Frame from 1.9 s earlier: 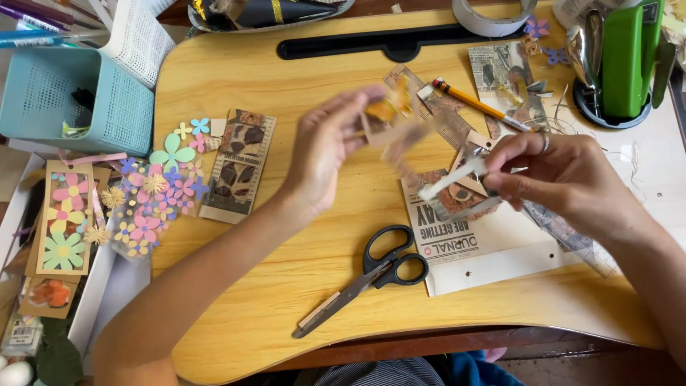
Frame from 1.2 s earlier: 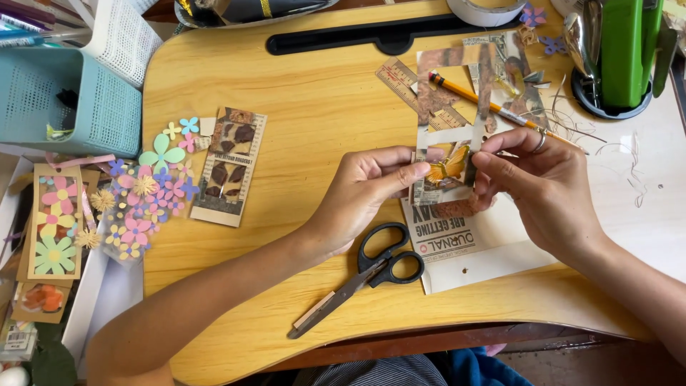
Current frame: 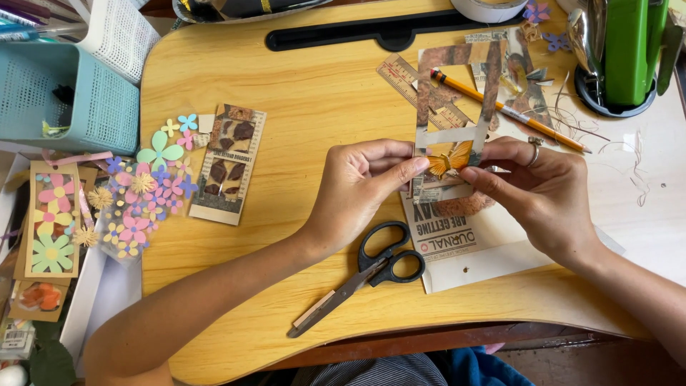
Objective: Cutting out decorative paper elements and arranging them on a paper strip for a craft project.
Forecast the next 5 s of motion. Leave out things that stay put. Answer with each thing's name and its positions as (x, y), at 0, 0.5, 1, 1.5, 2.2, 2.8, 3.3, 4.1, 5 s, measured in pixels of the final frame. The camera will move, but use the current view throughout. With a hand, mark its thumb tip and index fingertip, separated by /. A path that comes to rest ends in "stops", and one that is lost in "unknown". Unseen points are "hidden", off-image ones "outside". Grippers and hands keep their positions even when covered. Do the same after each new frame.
newspaper frame strip with two windows: (456, 124) (452, 125) (455, 127) (456, 127) (460, 124) (450, 107) (451, 109) (459, 121) (452, 125)

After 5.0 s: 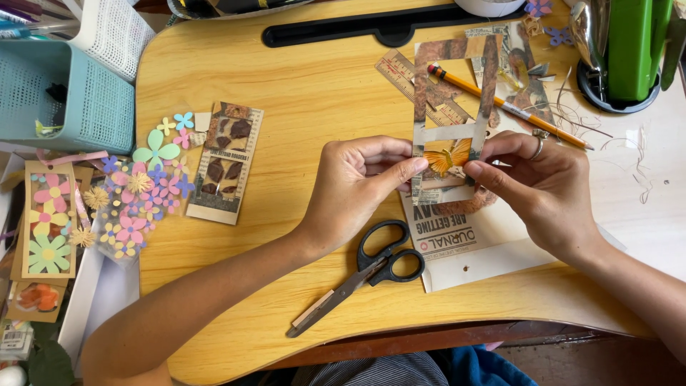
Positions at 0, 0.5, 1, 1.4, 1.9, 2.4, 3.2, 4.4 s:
newspaper frame strip with two windows: (451, 122) (456, 127) (472, 117) (472, 118) (466, 125) (468, 122) (472, 94) (457, 101)
orange butterfly card: (447, 158) (450, 161) (461, 154) (461, 154) (456, 158) (456, 158) (455, 143) (451, 145)
left hand: (427, 165)/(425, 158) (428, 168)/(429, 163) (430, 188)/(433, 150) (430, 187)/(433, 156) (431, 168)/(430, 155) (438, 182)/(435, 162) (427, 159)/(430, 162) (426, 156)/(429, 152)
right hand: (474, 170)/(478, 159) (481, 164)/(480, 159) (489, 154)/(491, 152) (490, 155)/(491, 153) (487, 159)/(491, 159) (486, 159)/(485, 160) (469, 177)/(476, 168) (469, 177)/(470, 169)

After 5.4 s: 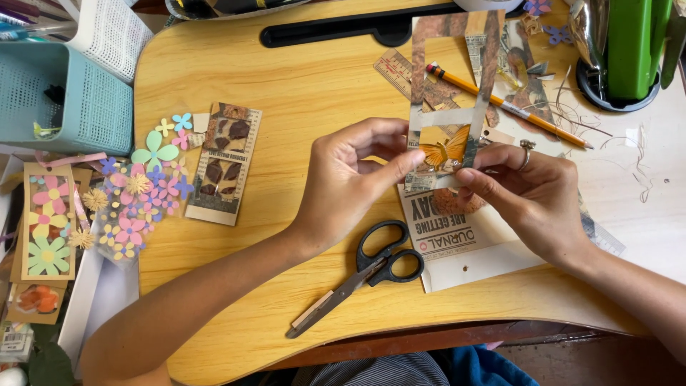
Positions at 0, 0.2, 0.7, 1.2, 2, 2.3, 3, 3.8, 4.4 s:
newspaper frame strip with two windows: (451, 103) (453, 101) (455, 97) (453, 98) (453, 98) (458, 94) (449, 100) (456, 128) (454, 132)
orange butterfly card: (444, 149) (445, 147) (447, 146) (445, 146) (445, 146) (449, 144) (444, 147) (447, 168) (445, 171)
left hand: (423, 159)/(418, 136) (424, 163)/(419, 136) (420, 156)/(425, 138) (418, 154)/(422, 141) (417, 155)/(420, 142) (420, 159)/(425, 135) (417, 151)/(416, 152) (424, 161)/(425, 158) (424, 161)/(421, 164)
right hand: (465, 179)/(466, 173) (466, 177)/(467, 171) (467, 174)/(468, 171) (466, 174)/(467, 170) (466, 175)/(468, 171) (469, 174)/(472, 170) (466, 177)/(468, 171) (478, 162)/(477, 168) (476, 166)/(477, 169)

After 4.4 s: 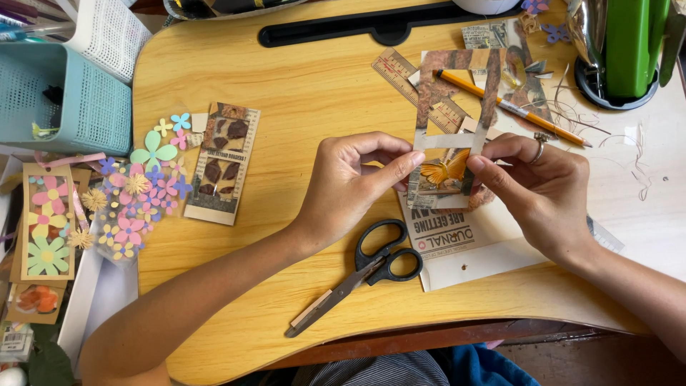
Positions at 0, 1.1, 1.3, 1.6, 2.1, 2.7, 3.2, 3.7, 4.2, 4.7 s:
newspaper frame strip with two windows: (452, 131) (502, 103) (509, 102) (510, 100) (508, 98) (501, 104) (447, 132) (449, 131) (451, 132) (434, 104)
orange butterfly card: (444, 169) (469, 148) (471, 141) (471, 140) (470, 140) (463, 147) (453, 170) (448, 167) (447, 169) (439, 144)
left hand: (422, 160)/(420, 163) (431, 181)/(435, 182) (424, 167)/(425, 167) (424, 167)/(426, 167) (427, 167)/(427, 170) (426, 164)/(422, 159) (425, 170)/(430, 165) (424, 161)/(424, 159) (421, 163)/(423, 162) (406, 141)/(409, 145)
right hand: (474, 165)/(476, 168) (501, 151)/(502, 152) (496, 154)/(501, 156) (497, 152)/(504, 158) (499, 149)/(506, 157) (491, 155)/(496, 160) (481, 157)/(479, 159) (477, 164)/(477, 157) (476, 163)/(478, 158) (455, 185)/(456, 186)

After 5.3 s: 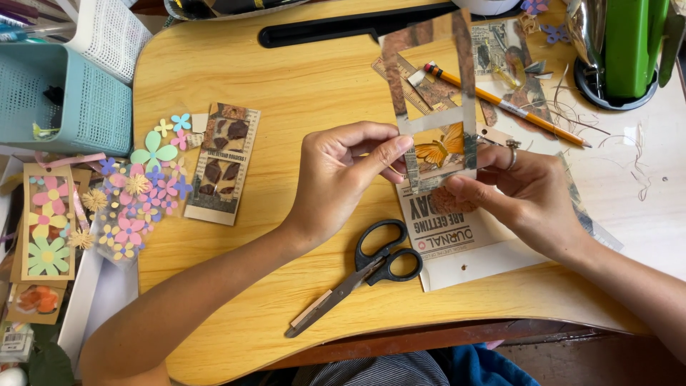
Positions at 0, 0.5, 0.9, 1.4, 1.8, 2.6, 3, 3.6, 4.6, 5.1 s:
newspaper frame strip with two windows: (434, 107) (452, 133) (450, 131) (366, 108) (427, 171) (454, 192) (448, 185) (447, 190) stops
orange butterfly card: (439, 147) (445, 169) (443, 166) (363, 144) (417, 201) (436, 220) stops
kraft card with dark dried petals: hidden hidden hidden (473, 155) (472, 171) (465, 171) (459, 165) stops
left hand: (407, 145)/(410, 149) (421, 162)/(423, 162) (419, 162)/(421, 158) (337, 129)/(342, 129) (394, 188)/(400, 188) (420, 200)/(424, 186) (419, 199)/(421, 197) (424, 197)/(424, 187) (424, 190)/(428, 189) (426, 198)/(419, 200)
right hand: (454, 185)/(456, 185) (477, 157)/(476, 165) (479, 158)/(470, 161) (510, 149)/(501, 132) (499, 164)/(494, 149) (513, 152)/(495, 146) (503, 148)/(496, 149) (496, 156)/(502, 149) (498, 162)/(505, 153) (497, 159)/(502, 157)

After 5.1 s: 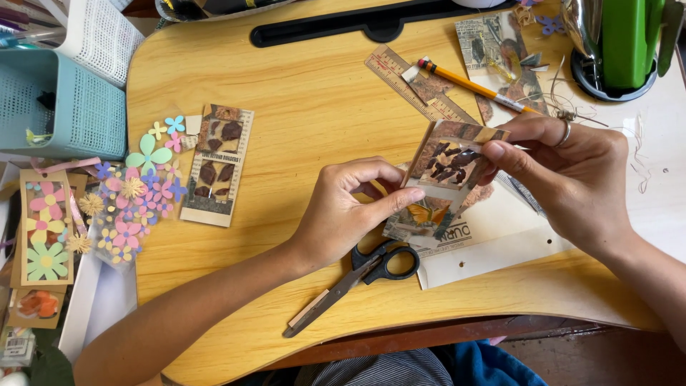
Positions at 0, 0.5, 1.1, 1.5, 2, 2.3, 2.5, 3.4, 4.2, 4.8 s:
newspaper frame strip with two windows: (443, 188) (432, 179) (427, 169) (428, 170) stops
orange butterfly card: (428, 214) (423, 205) (420, 193) (421, 194) (422, 194) (422, 196) (420, 196) (421, 198) (428, 204) (427, 203)
kraft card with dark dried petals: (452, 163) (438, 151) (429, 142) stops
left hand: (420, 195)/(413, 196) (406, 177)/(409, 171) (398, 170)/(402, 165) (399, 171)/(403, 168) (400, 171)/(402, 171) (398, 170)/(403, 167) (397, 169)/(400, 165) (397, 169)/(398, 168) (397, 168)/(397, 167) (400, 175)/(400, 169)
right hand: (491, 154)/(496, 151) (484, 162)/(473, 149) (460, 171)/(457, 168) (460, 171)/(459, 170) (463, 170)/(460, 172) (460, 173)/(459, 176) (459, 175)/(457, 179) (458, 174)/(458, 182) (458, 175)/(458, 178) (461, 172)/(460, 175)

